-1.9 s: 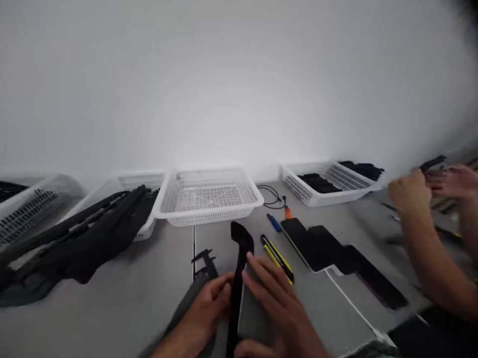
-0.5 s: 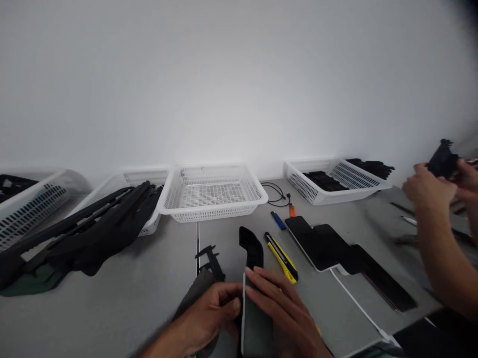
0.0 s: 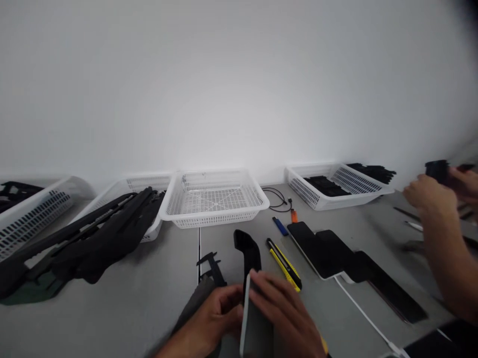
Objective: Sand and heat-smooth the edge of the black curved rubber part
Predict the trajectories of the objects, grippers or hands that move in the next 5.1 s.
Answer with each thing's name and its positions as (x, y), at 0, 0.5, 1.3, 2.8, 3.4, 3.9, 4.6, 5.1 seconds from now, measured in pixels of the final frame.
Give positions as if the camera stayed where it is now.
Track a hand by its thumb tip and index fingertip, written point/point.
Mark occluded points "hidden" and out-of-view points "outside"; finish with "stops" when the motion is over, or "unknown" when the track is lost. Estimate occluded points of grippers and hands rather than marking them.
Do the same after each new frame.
black curved rubber part: (251, 266) (255, 304) (246, 314) (248, 311) (243, 334) (253, 304) (252, 330) (244, 305)
gray and white sanding block: (256, 323) (270, 272) (260, 282) (272, 272) (257, 290) (241, 275) (244, 298) (262, 311)
left hand: (247, 309)/(262, 302) (244, 310)/(250, 282) (241, 295)/(245, 279) (251, 300)/(259, 308) (258, 315)/(258, 316) (256, 310)/(254, 314) (257, 309)/(256, 317) (253, 308)/(266, 305)
right hand: (250, 349)/(249, 292) (256, 281)/(272, 249) (260, 309)/(256, 274) (272, 296)/(269, 267) (262, 306)/(261, 274) (242, 289)/(244, 264) (255, 303)/(251, 276) (268, 323)/(258, 295)

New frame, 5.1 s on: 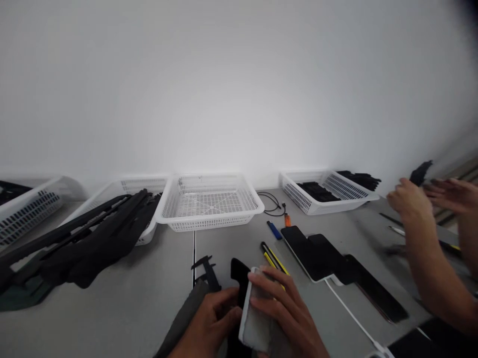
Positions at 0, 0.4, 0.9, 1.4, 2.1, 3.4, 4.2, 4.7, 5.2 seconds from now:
black curved rubber part: (238, 308) (242, 321) (240, 328) (243, 312) (240, 320) (243, 314) (240, 311) (248, 310) hidden
gray and white sanding block: (256, 313) (263, 295) (257, 304) (268, 279) (255, 285) (260, 280) (257, 283) (236, 282) (225, 289)
left hand: (247, 310)/(260, 307) (246, 305)/(261, 302) (246, 303)/(258, 303) (244, 296)/(255, 284) (245, 296)/(256, 289) (242, 295)/(252, 287) (243, 306)/(249, 293) (240, 313)/(241, 310) unknown
right hand: (262, 325)/(252, 298) (269, 315)/(258, 291) (263, 320)/(258, 292) (264, 289)/(267, 262) (264, 304)/(261, 292) (261, 307)/(259, 274) (253, 303)/(261, 270) (238, 297)/(240, 264) (225, 301)/(236, 268)

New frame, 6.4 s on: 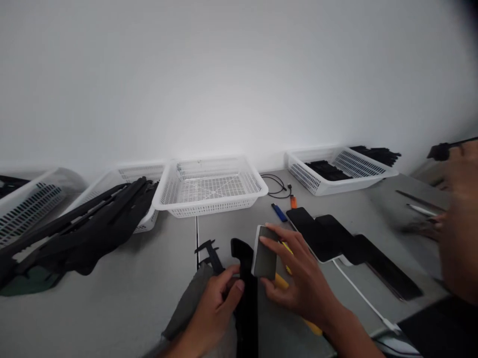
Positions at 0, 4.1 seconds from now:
black curved rubber part: (248, 303) (207, 302)
gray and white sanding block: (264, 253) (219, 281)
yellow-handled heat tool: (291, 295) (259, 339)
left hand: (246, 280)/(252, 274) (208, 250)/(222, 254)
right hand: (270, 273)/(260, 245) (259, 354)/(245, 321)

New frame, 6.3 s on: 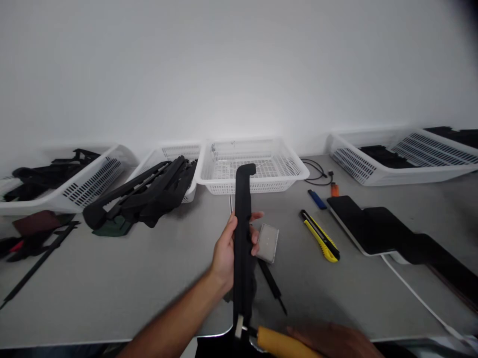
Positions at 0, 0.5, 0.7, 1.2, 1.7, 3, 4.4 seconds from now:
black curved rubber part: (243, 259) (242, 260) (245, 258) (251, 256) (256, 255) (252, 258) (256, 253)
yellow-handled heat tool: hidden hidden hidden (299, 274) (304, 238) (317, 293) (319, 285)
left hand: (239, 213)/(254, 213) (237, 213)/(253, 213) (242, 215)/(256, 215) (240, 219)/(267, 218) (256, 229)/(271, 219) (251, 225)/(272, 227) (256, 226)/(271, 226)

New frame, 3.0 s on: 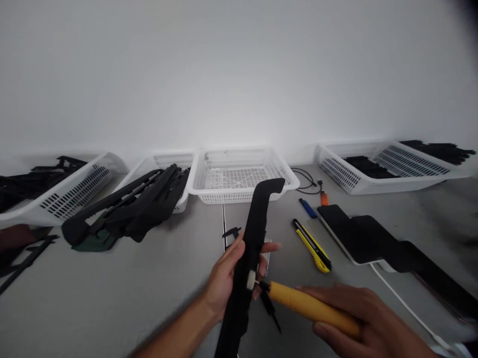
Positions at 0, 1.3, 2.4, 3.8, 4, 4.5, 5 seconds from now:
black curved rubber part: (246, 273) (249, 268) (232, 263) (228, 257) (222, 255) (232, 260) (234, 254)
yellow-handled heat tool: (312, 308) (314, 299) (307, 272) (311, 275) stops
dark gray sandpaper sheet: (246, 305) (246, 305) (246, 305) (220, 302) (212, 295) (219, 305) (224, 288)
left hand: (244, 238)/(265, 240) (249, 240)/(265, 239) (232, 225)/(245, 225) (216, 219)/(224, 231) (211, 218)/(221, 223) (232, 228)/(242, 218) (229, 226)/(234, 215)
right hand: (312, 319)/(302, 289) (310, 311)/(299, 286) (310, 283)/(307, 264) (204, 344)/(208, 301) (195, 346)/(205, 295) (230, 287)/(239, 248) (217, 308)/(227, 270)

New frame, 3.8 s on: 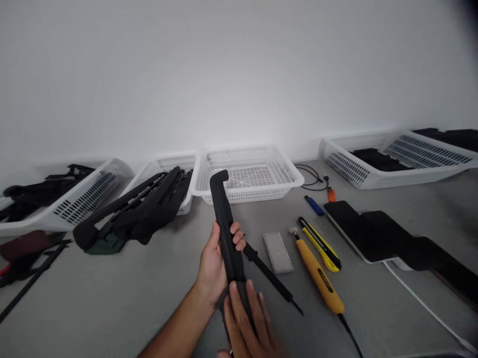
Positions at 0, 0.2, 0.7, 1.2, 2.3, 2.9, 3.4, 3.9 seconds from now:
black curved rubber part: (232, 259) (226, 256) (237, 262) (239, 255) (261, 281) (277, 261) (232, 255) (229, 261)
dark gray sandpaper sheet: (226, 303) (218, 297) (224, 307) (229, 289) (253, 207) (311, 194) (258, 221) (254, 224)
left hand: (219, 220)/(228, 232) (214, 219)/(224, 225) (236, 229)/(246, 219) (232, 227)/(238, 215) (250, 254)/(260, 243) (276, 282)/(281, 251) (227, 229)/(245, 221) (226, 229)/(245, 234)
right hand: (212, 346)/(215, 303) (203, 347)/(212, 297) (236, 289)/(243, 250) (223, 309)/(231, 272) (255, 208)/(266, 180) (297, 180)/(303, 172) (245, 242)/(241, 237) (249, 248)/(250, 236)

